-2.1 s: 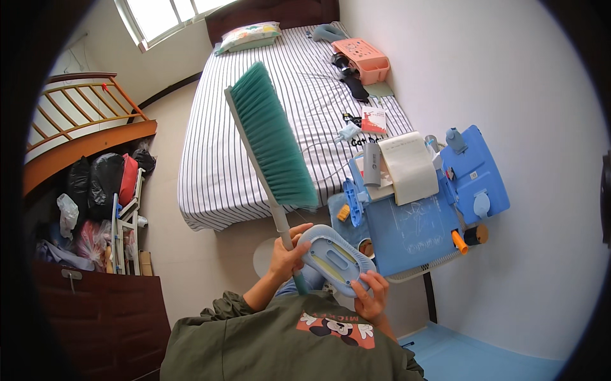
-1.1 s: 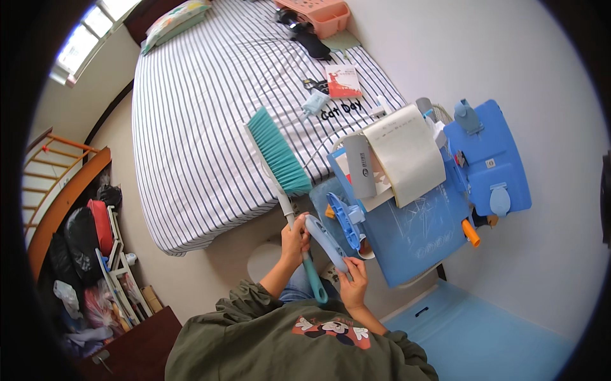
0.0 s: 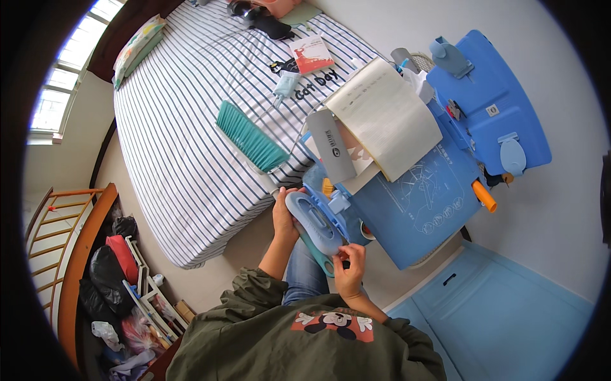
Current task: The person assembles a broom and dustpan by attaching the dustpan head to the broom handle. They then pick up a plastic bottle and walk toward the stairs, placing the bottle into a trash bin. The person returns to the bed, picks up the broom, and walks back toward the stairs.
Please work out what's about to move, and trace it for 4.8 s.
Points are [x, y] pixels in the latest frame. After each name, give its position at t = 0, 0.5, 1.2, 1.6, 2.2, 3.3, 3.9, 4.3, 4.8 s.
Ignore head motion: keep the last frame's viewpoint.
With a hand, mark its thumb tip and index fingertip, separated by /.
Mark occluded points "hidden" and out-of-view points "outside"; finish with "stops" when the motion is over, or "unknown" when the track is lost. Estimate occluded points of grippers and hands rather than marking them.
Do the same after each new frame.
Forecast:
teal-bristled hand brush: [263, 160] [269, 156] [262, 154] [262, 152] [263, 153] [284, 151] [291, 155] [292, 172] [285, 170]
light blue oval pad head: [314, 223] [318, 219] [313, 219] [312, 218] [313, 217] [332, 212] [341, 206] [343, 203] [337, 208]
left hand: [282, 189]/[296, 190] [290, 187]/[301, 189] [283, 185]/[294, 186] [281, 183]/[292, 185] [285, 182]/[296, 187] [301, 183]/[313, 182] [314, 187]/[322, 181] [326, 195]/[333, 189] [313, 197]/[318, 189]
right hand: [335, 256]/[342, 249] [334, 254]/[344, 247] [331, 254]/[339, 246] [330, 253]/[338, 244] [333, 249]/[341, 244] [351, 242]/[360, 233] [350, 229]/[360, 223] [345, 225]/[361, 219] [341, 233]/[361, 217]

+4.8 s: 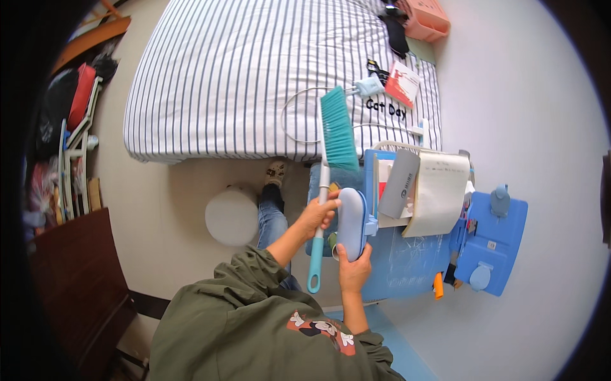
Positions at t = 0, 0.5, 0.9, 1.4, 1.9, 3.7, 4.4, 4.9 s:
teal-bristled hand brush: [331, 157] [343, 158] [343, 156] [342, 156] [339, 158] [344, 168] stops
light blue oval pad head: [350, 223] [344, 225] [339, 222] [332, 217] [330, 219] [332, 223] [336, 221] [336, 219]
left hand: [341, 201]/[342, 195] [336, 194]/[334, 195] [336, 194]/[332, 200] [331, 185]/[337, 199] [327, 183]/[335, 198] [335, 185]/[334, 198] stops
right hand: [340, 246]/[361, 243] [334, 245]/[363, 239] [330, 253]/[345, 243] [324, 251]/[336, 241] [326, 248]/[340, 240] [324, 248]/[339, 248] [327, 246]/[343, 247] [331, 242]/[352, 241]

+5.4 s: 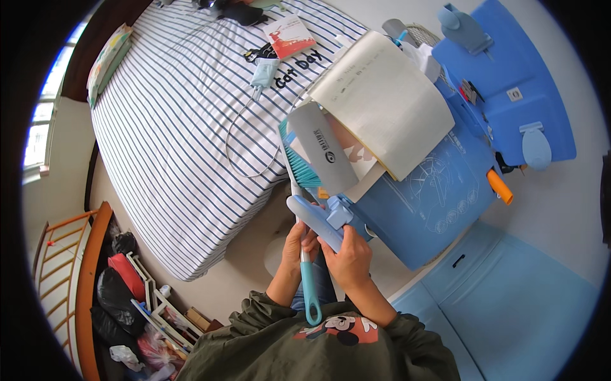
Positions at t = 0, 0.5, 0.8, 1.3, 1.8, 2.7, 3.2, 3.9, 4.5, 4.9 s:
teal-bristled hand brush: [300, 176] [291, 178] [283, 187] [288, 186] [280, 186] [265, 168] [275, 168] [261, 166] [258, 168] [267, 167]
light blue oval pad head: [315, 222] [327, 222] [335, 225] [340, 225] [342, 221] [344, 256] [330, 245] [326, 231] [316, 224] [309, 229]
left hand: [300, 218]/[312, 210] [310, 216]/[318, 222] [313, 219]/[320, 216] [320, 221]/[325, 217] [314, 217]/[321, 208] [297, 228]/[296, 199] [306, 231]/[308, 206] [298, 215]/[296, 199] [280, 203]/[293, 195] [268, 202]/[296, 197]
right hand: [322, 239]/[340, 228] [330, 242]/[349, 225] [339, 250]/[361, 227] [345, 249]/[364, 229] [352, 246]/[368, 229] [349, 273]/[366, 249] [346, 272]/[362, 251] [350, 270]/[364, 247] [336, 259]/[352, 242] [335, 265]/[343, 255]

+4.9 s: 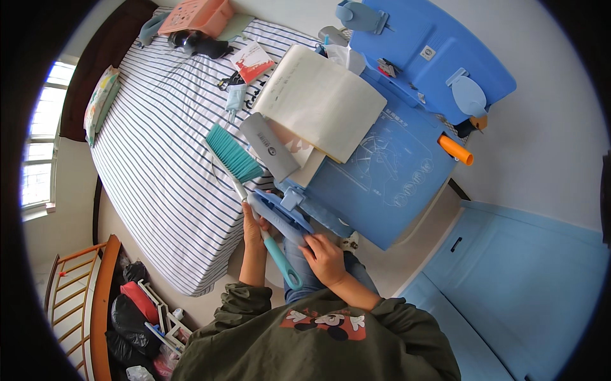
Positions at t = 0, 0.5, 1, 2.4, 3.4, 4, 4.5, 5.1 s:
teal-bristled hand brush: [238, 173] [216, 194] [174, 212] [194, 219] [217, 250] [191, 280] [200, 230] [377, 150]
light blue oval pad head: [278, 220] [263, 242] [258, 276] [262, 277] [278, 274] [240, 287] [250, 275] [273, 268]
left hand: [241, 202]/[266, 196] [215, 229]/[239, 215] [205, 261]/[214, 243] [216, 256]/[231, 248] [252, 275]/[255, 265] [231, 294]/[226, 284] [252, 284]/[246, 273] [299, 286]/[297, 279]
right hand: [304, 249]/[308, 238] [304, 263]/[295, 256] [311, 280]/[299, 277] [313, 284]/[298, 279] [307, 288]/[300, 275] [270, 317]/[274, 309] [282, 295]/[286, 288] [342, 263]/[342, 253]

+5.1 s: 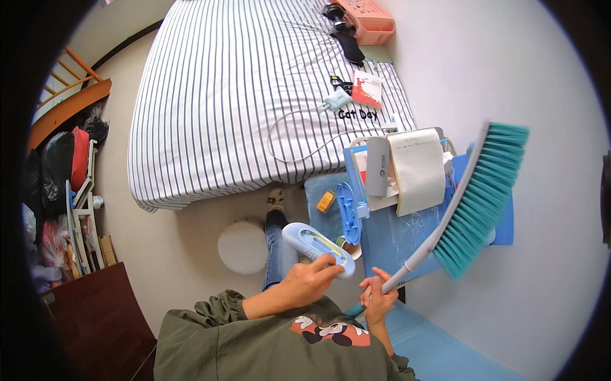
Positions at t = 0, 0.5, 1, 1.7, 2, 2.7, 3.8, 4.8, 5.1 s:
teal-bristled hand brush: [451, 227] [437, 227] [440, 225] [442, 225] [441, 223] [423, 225] [425, 209] [407, 213] [405, 216]
light blue oval pad head: [318, 249] [345, 258] [351, 269] [350, 276] [348, 275] [332, 246] [327, 220] stops
left hand: [328, 277]/[340, 269] [339, 294]/[357, 291] [321, 275]/[337, 271] [319, 273]/[329, 267] [320, 267]/[329, 262] [312, 241]/[321, 222] [322, 204]/[337, 209] [326, 207]/[337, 209] [326, 207]/[334, 209]
right hand: [374, 277]/[373, 271] [369, 282]/[368, 278] [380, 282]/[377, 280] [383, 285]/[382, 283] [381, 286]/[380, 285] [352, 273]/[356, 264] [360, 266]/[360, 260] [367, 274]/[365, 268] [366, 275]/[364, 269]

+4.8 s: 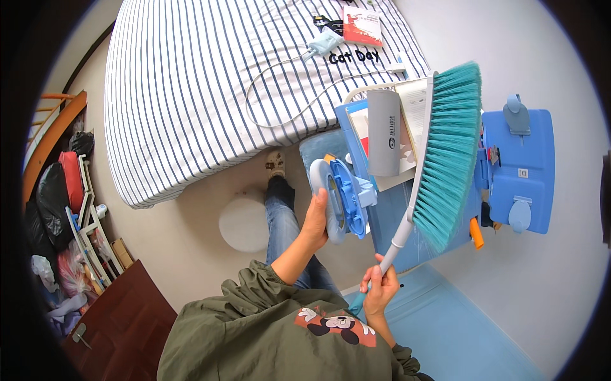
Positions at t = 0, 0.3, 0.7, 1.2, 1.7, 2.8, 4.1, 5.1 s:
teal-bristled hand brush: [427, 189] [424, 191] [421, 197] [403, 190] [421, 207] [428, 225] [458, 157] [458, 157]
light blue oval pad head: [327, 200] [328, 199] [328, 199] [327, 201] [325, 197] [320, 200] [315, 199] [300, 200]
left hand: [318, 190]/[336, 184] [319, 190]/[333, 183] [315, 184]/[330, 179] [318, 181]/[332, 178] [321, 181]/[313, 164] [319, 178]/[314, 162] [315, 172]/[314, 159] [300, 174]/[304, 172]
right hand: [376, 268]/[375, 257] [376, 267]/[374, 258] [375, 269]/[373, 259] [353, 260]/[354, 260] [344, 236]/[345, 242] [371, 261]/[365, 267] [335, 233]/[329, 224] [321, 215]/[318, 210]

